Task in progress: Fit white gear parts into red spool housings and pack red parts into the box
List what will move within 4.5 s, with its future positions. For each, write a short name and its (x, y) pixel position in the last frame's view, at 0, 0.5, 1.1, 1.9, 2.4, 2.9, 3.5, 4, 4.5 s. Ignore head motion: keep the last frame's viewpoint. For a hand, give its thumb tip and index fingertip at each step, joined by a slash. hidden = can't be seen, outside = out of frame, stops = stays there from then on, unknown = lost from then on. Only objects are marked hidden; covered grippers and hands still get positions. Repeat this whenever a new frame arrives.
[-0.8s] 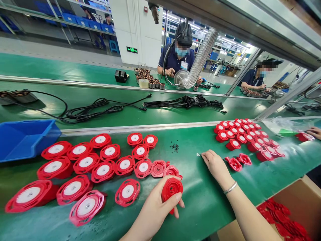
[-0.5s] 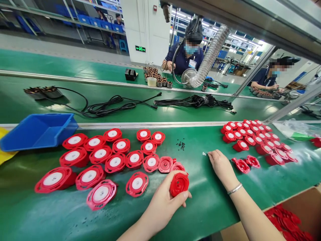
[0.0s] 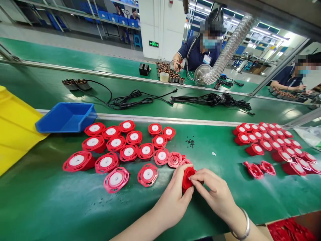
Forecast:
red spool housing: (188, 179) (189, 175) (188, 170) (180, 169) (182, 170) (183, 170) (186, 171) (185, 170) (190, 198)
left hand: (192, 188)/(193, 169) (186, 184)/(190, 165) (184, 184)/(188, 164) (187, 173)/(182, 160) (192, 181)/(188, 166) (190, 182)/(188, 166) (192, 183)/(191, 164) (190, 175)/(189, 163) (199, 194)/(195, 172)
right hand: (195, 183)/(191, 182) (193, 181)/(189, 180) (189, 178)/(186, 182) (189, 148)/(188, 150) (188, 170)/(185, 172) (188, 175)/(182, 170) (195, 182)/(187, 171) (198, 180)/(189, 167) (194, 214)/(193, 187)

